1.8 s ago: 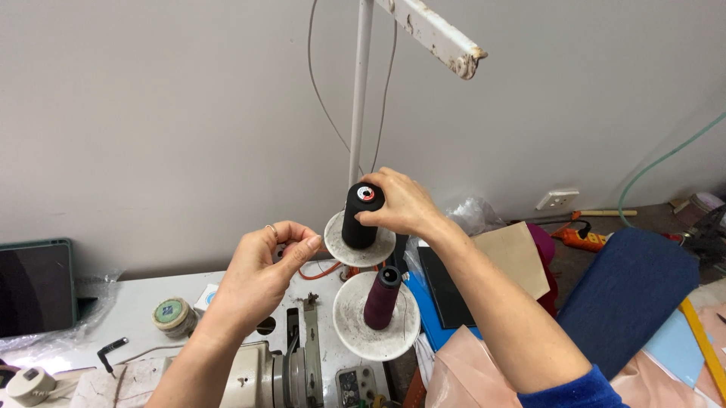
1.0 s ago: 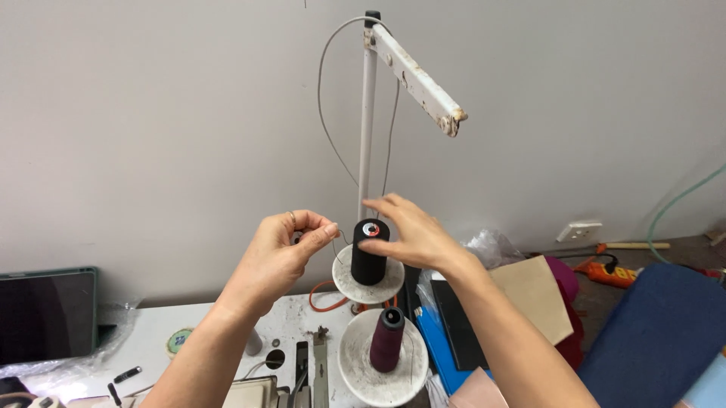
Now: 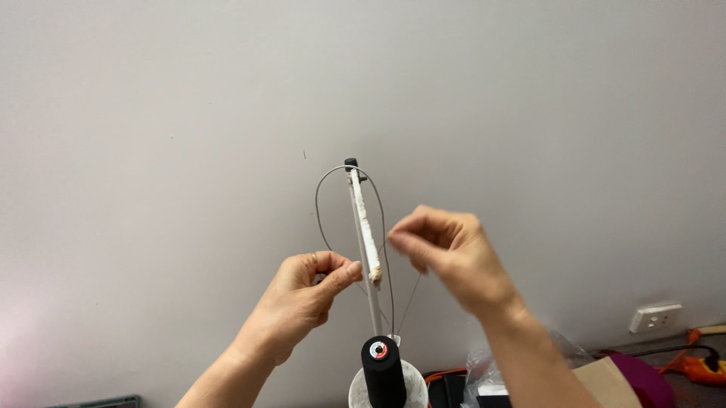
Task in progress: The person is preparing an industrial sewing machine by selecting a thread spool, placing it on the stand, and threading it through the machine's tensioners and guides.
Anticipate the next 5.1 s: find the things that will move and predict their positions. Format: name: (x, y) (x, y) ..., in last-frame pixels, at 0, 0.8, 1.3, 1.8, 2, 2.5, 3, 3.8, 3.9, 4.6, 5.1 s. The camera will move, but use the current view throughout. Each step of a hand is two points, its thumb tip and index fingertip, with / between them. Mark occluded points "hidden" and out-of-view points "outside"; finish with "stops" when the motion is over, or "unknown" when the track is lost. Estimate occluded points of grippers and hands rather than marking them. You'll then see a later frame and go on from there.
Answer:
black thread strand: (388, 238) (383, 206) (368, 202) (365, 199) (365, 199) (363, 201) (363, 202) (372, 201) (372, 200) (361, 205) (326, 238)
left hand: (359, 264)/(358, 287) (341, 231)/(343, 248) (338, 227)/(340, 242) (335, 232)/(337, 246) (333, 234)/(336, 248) (332, 236)/(334, 250) (328, 242)/(333, 252) (342, 219)/(345, 208) (345, 215)/(348, 204) (347, 215)/(350, 216) (296, 269)/(299, 276)
right hand: (391, 241)/(390, 247) (386, 206)/(385, 207) (372, 200)/(371, 205) (369, 200)/(366, 204) (369, 199)/(366, 205) (366, 200)/(364, 206) (365, 203)/(366, 209) (370, 207)/(368, 204) (371, 208)/(369, 205) (370, 207)/(370, 202) (405, 198)/(398, 185)

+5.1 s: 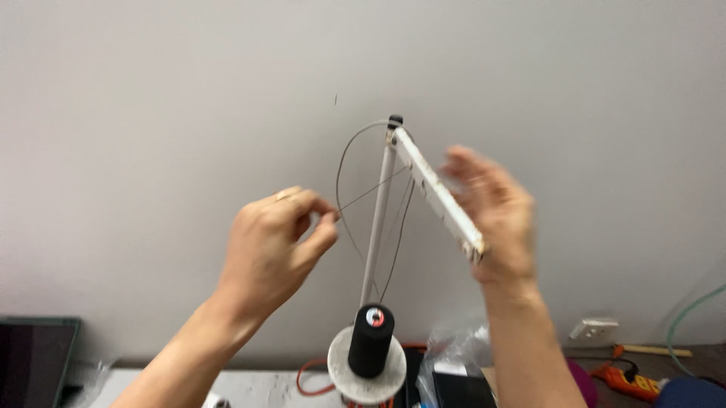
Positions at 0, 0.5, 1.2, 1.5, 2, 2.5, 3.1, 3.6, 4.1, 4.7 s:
black thread strand: (370, 190) outside outside outside outside outside outside outside outside outside
left hand: (332, 216)/(330, 224) outside outside outside outside unknown
right hand: (469, 167)/(460, 152) outside outside outside outside outside outside outside outside outside

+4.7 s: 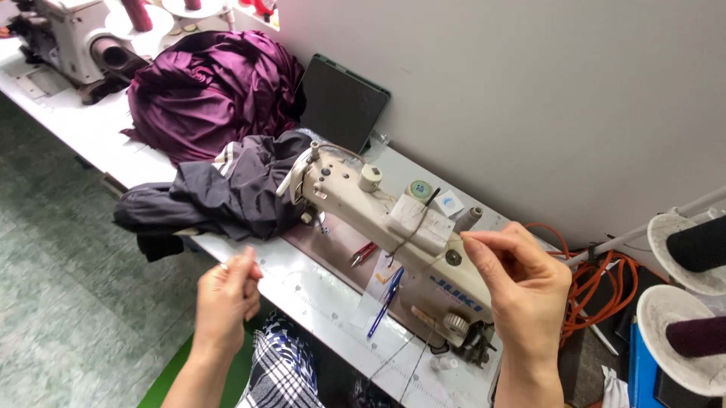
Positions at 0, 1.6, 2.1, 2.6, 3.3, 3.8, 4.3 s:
black thread strand: (459, 235) (315, 191) (301, 191) (313, 190) (330, 180) (330, 187) (332, 193)
dark grey jacket with white stripes: (216, 195) (237, 179) (220, 182) (236, 176) (245, 177) (233, 168) (225, 176)
left hand: (251, 252)/(256, 279) (268, 247)/(256, 248) (262, 241)/(277, 237) (266, 243)/(286, 242) (290, 233)/(300, 215) (282, 212)/(294, 201) (322, 207)/(335, 197)
right hand: (466, 242)/(466, 238) (316, 197)/(315, 194) (300, 194)/(301, 195) (311, 193)/(314, 195) (334, 182)/(335, 185) (333, 188)/(335, 195) (332, 192)/(336, 198)

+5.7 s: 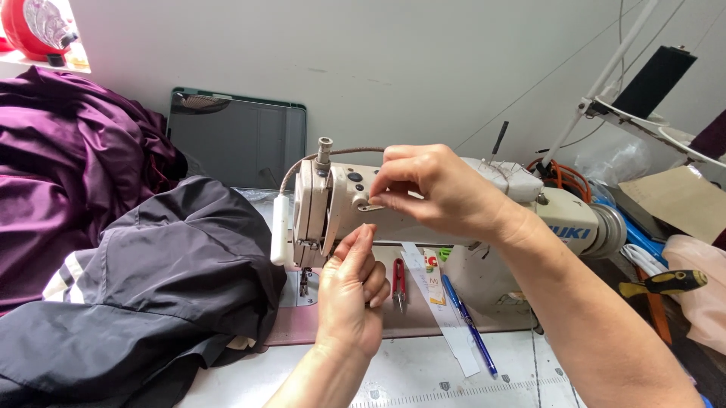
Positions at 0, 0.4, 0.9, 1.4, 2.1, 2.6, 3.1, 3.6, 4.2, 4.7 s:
black thread strand: (371, 211) (364, 208) (362, 212) (360, 212) (370, 232) (403, 197) (394, 190) (390, 193) (398, 200) (381, 236)
left hand: (367, 231)/(368, 229) (360, 225)/(371, 213) (360, 217)/(371, 216) (361, 216)/(357, 241) (346, 250)/(364, 238) (391, 266)/(398, 254) (351, 223)/(354, 234) (326, 225)/(339, 242) (398, 247)/(391, 256) (399, 201)/(370, 252)
right hand: (373, 199)/(373, 203) (371, 196)/(371, 203) (370, 201)/(369, 212) (367, 207)/(362, 208) (379, 229)/(381, 231) (468, 363)/(456, 379) (347, 313)/(347, 319) (342, 319)/(317, 320) (501, 320)/(433, 299) (397, 256)/(402, 262)

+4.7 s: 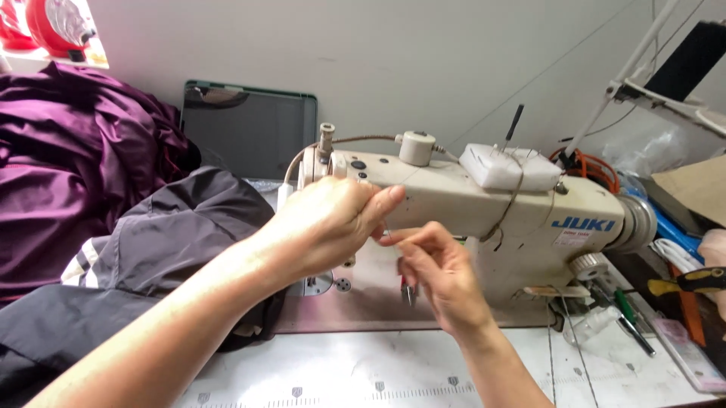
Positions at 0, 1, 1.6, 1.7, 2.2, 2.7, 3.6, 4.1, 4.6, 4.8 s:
black thread strand: (386, 227) (358, 249) (370, 209) (392, 184) (403, 179) (409, 172) (392, 152) (389, 241) (349, 244) (355, 237)
left hand: (402, 190)/(373, 242) (347, 290)/(335, 272) (309, 267)/(293, 267) (328, 261)/(314, 262) (335, 261)/(334, 252) (334, 248)/(326, 250) (324, 243)/(322, 255) (296, 208)/(331, 205) (362, 264)/(363, 230) (350, 240)/(352, 236)
right hand: (403, 248)/(408, 254) (375, 251)/(379, 263) (421, 188)/(419, 199) (446, 171)/(439, 179) (463, 163)/(460, 170) (459, 125)/(459, 129) (451, 135)/(448, 150) (390, 243)/(398, 254) (348, 246)/(361, 261) (347, 246)/(358, 257)

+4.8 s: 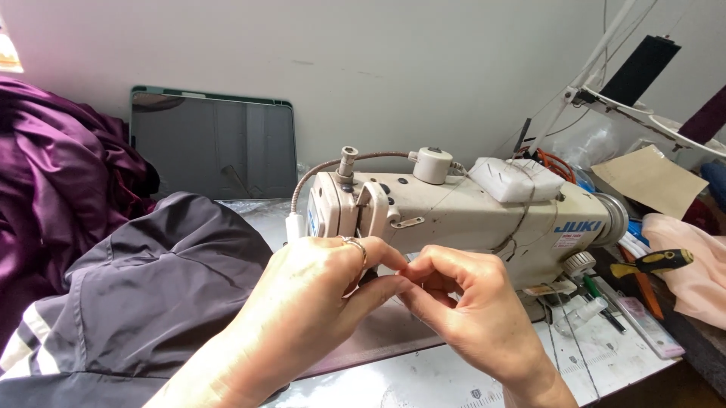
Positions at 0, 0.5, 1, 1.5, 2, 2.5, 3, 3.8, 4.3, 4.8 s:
black thread strand: (403, 275) (387, 260) (373, 241) (369, 245) (366, 248) (362, 244) (364, 245) (370, 245) (366, 243) (335, 264)
left hand: (404, 281)/(397, 273) (386, 260)/(369, 277) (347, 231)/(335, 248) (342, 247)/(337, 248) (339, 245)/(335, 249) (339, 244)/(331, 251) (343, 251)/(337, 259) (344, 252)/(344, 260) (336, 252)/(340, 255) (319, 268)/(320, 279)
right hand: (393, 285)/(406, 296) (388, 278)/(387, 262) (399, 259)/(399, 250) (391, 249)/(391, 249) (384, 246)/(381, 245) (378, 244)/(373, 247) (382, 246)/(376, 242) (380, 247)/(374, 241) (378, 245)/(369, 242) (410, 242)/(404, 232)

